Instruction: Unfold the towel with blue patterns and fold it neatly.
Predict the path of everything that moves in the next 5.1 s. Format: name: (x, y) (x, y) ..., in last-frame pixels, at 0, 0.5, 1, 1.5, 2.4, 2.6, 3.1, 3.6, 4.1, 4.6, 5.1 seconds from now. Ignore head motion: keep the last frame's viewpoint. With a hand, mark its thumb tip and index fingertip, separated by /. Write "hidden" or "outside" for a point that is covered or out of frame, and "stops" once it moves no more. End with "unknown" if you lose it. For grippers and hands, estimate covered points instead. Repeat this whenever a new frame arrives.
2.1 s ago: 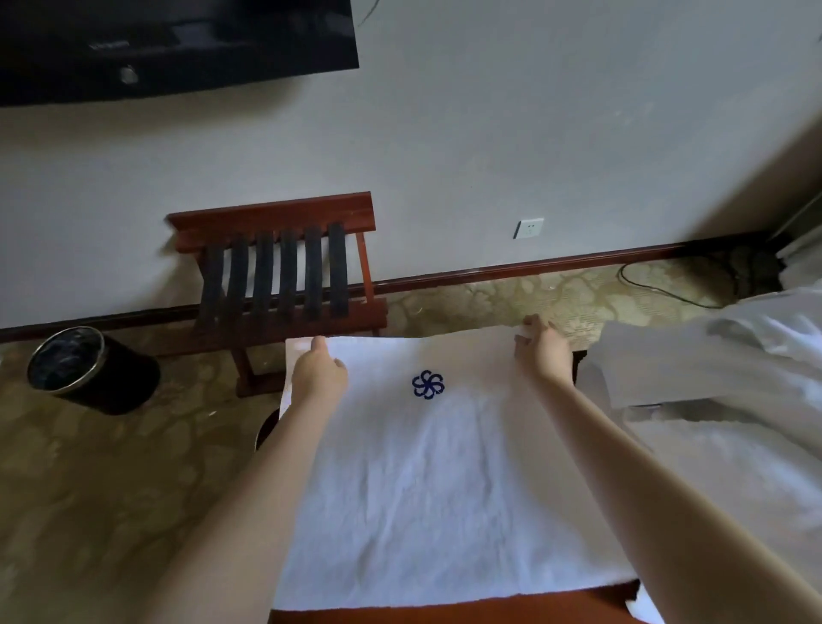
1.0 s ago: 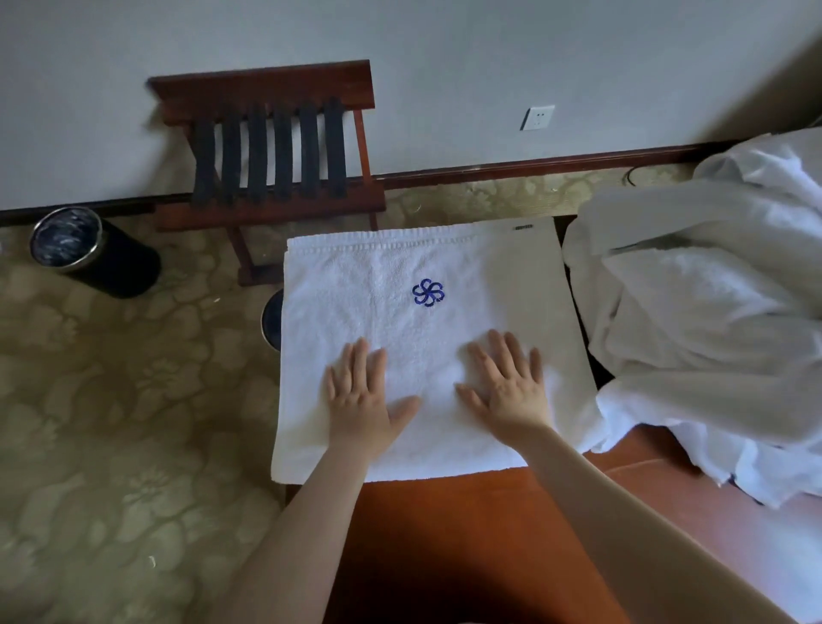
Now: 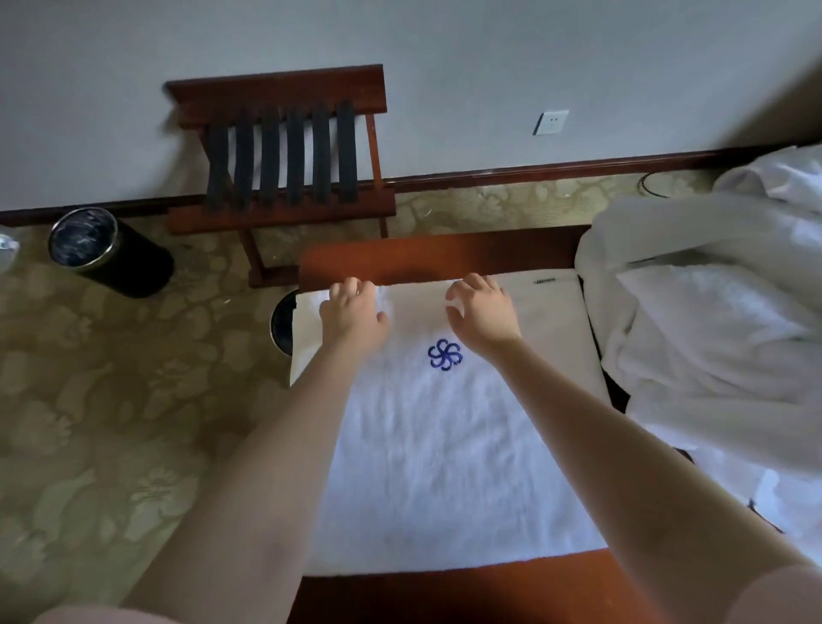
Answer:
white towel with blue flower: (447, 412) (446, 414) (447, 422) (452, 419) (442, 388) (443, 387) (442, 385) (443, 386) (446, 389) (449, 391) (452, 424)
left hand: (377, 306)/(369, 292) (361, 310)/(354, 305) (326, 319)/(327, 321) (318, 285)/(313, 304) (339, 294)/(332, 309) (344, 299)/(337, 308) (327, 323)/(333, 314) (327, 323)/(333, 317) (349, 300)/(350, 280) (349, 296)/(348, 294) (320, 314)/(329, 305)
right hand: (452, 304)/(450, 294) (437, 307)/(443, 302) (530, 293)/(534, 298) (559, 272)/(566, 278) (510, 285)/(515, 295) (507, 285)/(514, 292) (508, 285)/(518, 289) (511, 286)/(519, 289) (503, 277)/(508, 273) (509, 271)/(520, 274) (544, 308)/(547, 306)

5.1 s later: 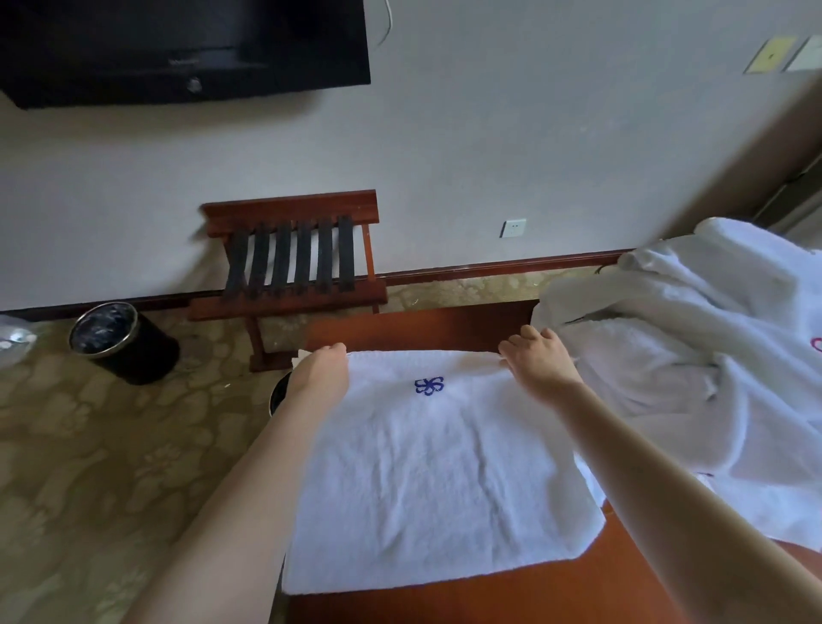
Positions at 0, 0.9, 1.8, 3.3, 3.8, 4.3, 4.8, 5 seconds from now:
white towel with blue flower: (437, 457) (438, 263) (418, 244) (435, 428) (431, 397) (425, 390) stops
left hand: (327, 365)/(334, 359) (255, 203)/(261, 200) (272, 217)/(282, 204) (327, 453)/(319, 462) (314, 380)/(320, 365) (326, 355)/(326, 357) (328, 356)/(330, 342) (401, 365)/(396, 363)
right hand: (503, 355)/(506, 355) (596, 183)/(602, 201) (524, 182)/(529, 189) (535, 440)/(555, 446) (510, 345)/(521, 349) (489, 329)/(496, 334) (496, 335)/(502, 339) (496, 338)/(499, 341)

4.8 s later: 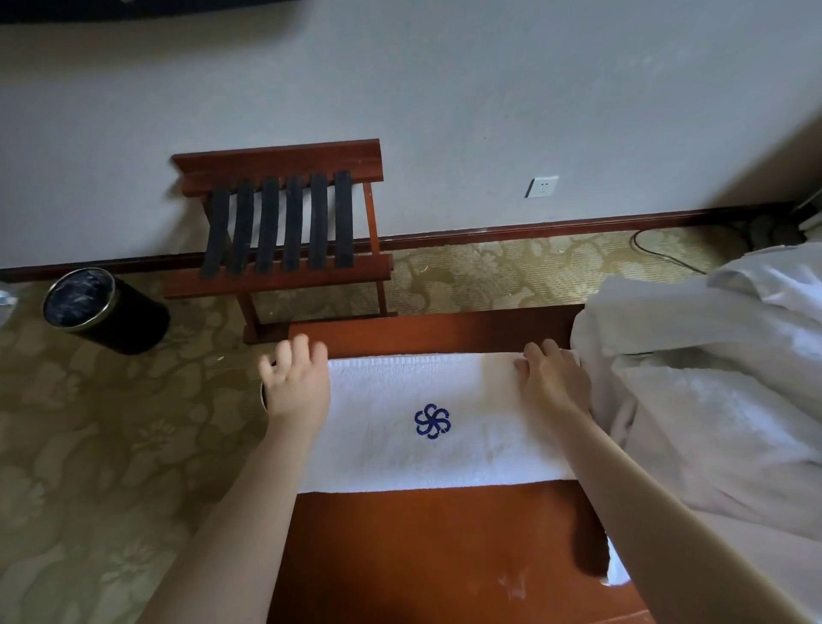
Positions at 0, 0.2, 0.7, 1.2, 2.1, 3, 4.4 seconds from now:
left hand: (311, 378)/(313, 360) (401, 396)/(396, 392) (412, 373)/(409, 365) (396, 337)/(389, 345) (430, 357)/(415, 346) (392, 352)/(383, 344) (321, 395)/(297, 364)
right hand: (525, 355)/(532, 359) (525, 360)/(528, 361) (501, 353)/(504, 358) (501, 355)/(503, 359) (504, 353)/(505, 358) (434, 353)/(443, 339) (411, 405)/(412, 369)

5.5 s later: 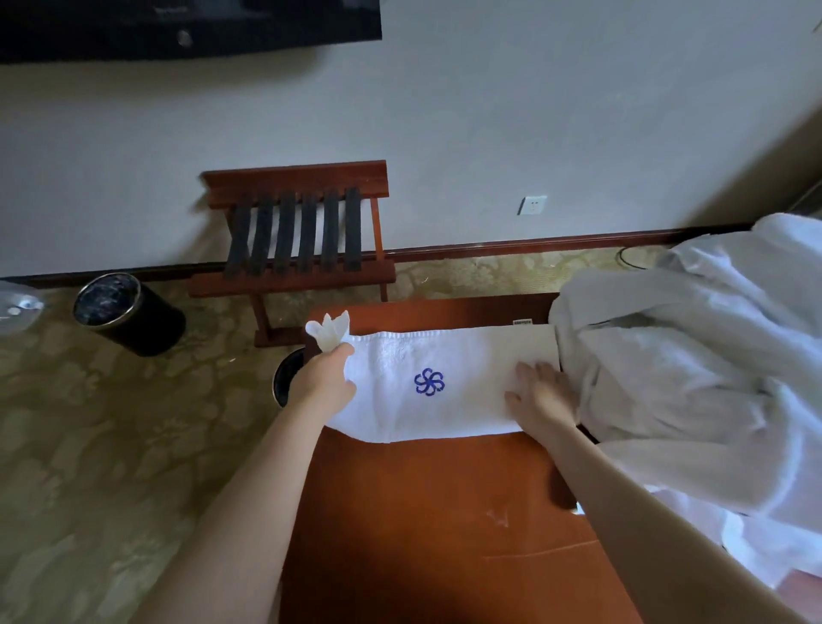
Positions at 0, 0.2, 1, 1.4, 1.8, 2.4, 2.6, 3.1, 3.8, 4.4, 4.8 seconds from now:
white towel with blue flower: (439, 383) (419, 390) (407, 405) (401, 408) (424, 380) (688, 350) outside outside outside outside outside
left hand: (338, 380)/(346, 346) (307, 386)/(318, 354) (303, 403)/(321, 374) (292, 381)/(296, 348) (320, 346)/(319, 308) (584, 272)/(577, 210) outside outside outside outside outside
right hand: (512, 390)/(521, 369) (498, 392)/(502, 375) (495, 391)/(487, 360) (486, 370)/(476, 331) (516, 335)/(509, 291) outside outside outside outside outside outside

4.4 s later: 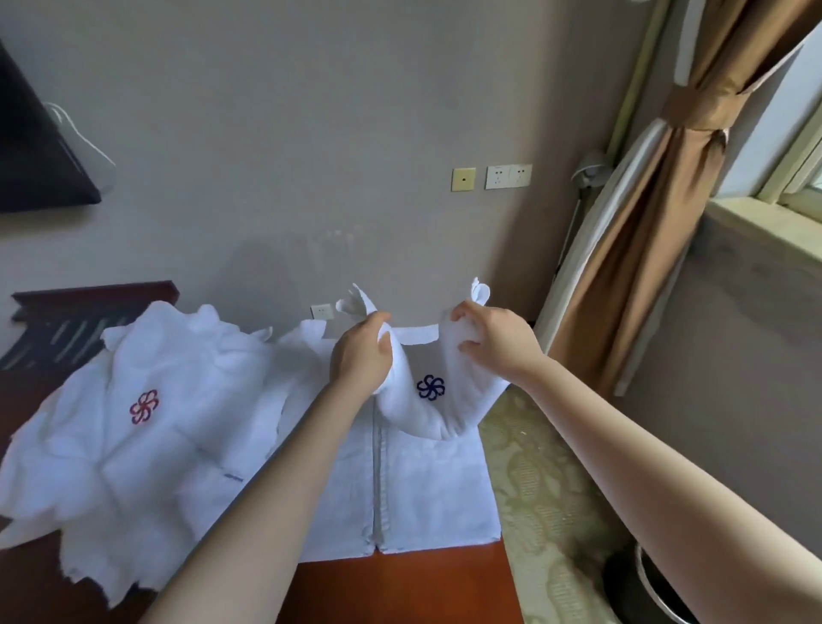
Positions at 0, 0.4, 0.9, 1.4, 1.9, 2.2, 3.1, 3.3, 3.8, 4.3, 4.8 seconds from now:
white towel with blue flower: (432, 387) (415, 397) (431, 378) (429, 396) (425, 395) (424, 397) (423, 417) stops
left hand: (380, 330)/(386, 312) (365, 360)/(366, 342) (404, 380)/(391, 366) (393, 387)/(380, 386) (412, 334)/(403, 312) (404, 319)/(399, 313) (395, 332)/(387, 330) (394, 343)/(375, 345) (395, 413)/(371, 412) (397, 461)/(374, 457) (394, 468)/(366, 454)
right hand: (468, 342)/(457, 317) (441, 347)/(424, 325) (434, 317)/(404, 315) (434, 324)/(399, 319) (440, 323)/(408, 281) (448, 323)/(447, 306) (436, 335)/(449, 333) (437, 346)/(457, 340) (443, 405)/(463, 398) (453, 449)/(476, 433) (465, 471)/(484, 447)

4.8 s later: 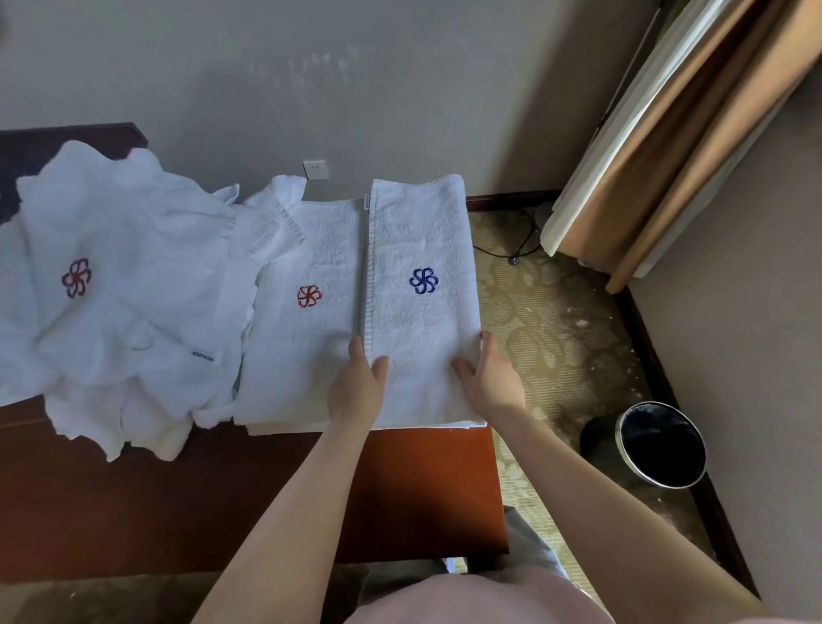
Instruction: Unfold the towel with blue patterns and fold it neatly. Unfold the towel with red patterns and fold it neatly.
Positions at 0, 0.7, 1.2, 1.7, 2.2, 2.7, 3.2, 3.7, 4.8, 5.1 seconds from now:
white towel from the red-patterned set: (18, 296) (18, 296) (18, 296) (18, 296) (18, 296) (18, 296) (57, 308) (89, 259) outside outside
left hand: (379, 353)/(351, 336) (375, 358)/(345, 338) (402, 372)/(392, 341) (363, 313)/(363, 307) (330, 335)/(335, 340) (121, 289)/(111, 274) (14, 293)/outside (5, 272)/(10, 283) outside outside
right hand: (458, 359)/(482, 335) (463, 385)/(503, 344) (452, 379)/(458, 340) (433, 311)/(426, 297) (403, 302)/(396, 297) (238, 297)/(241, 275) (86, 278)/(100, 234) (53, 233)/(93, 201) outside outside

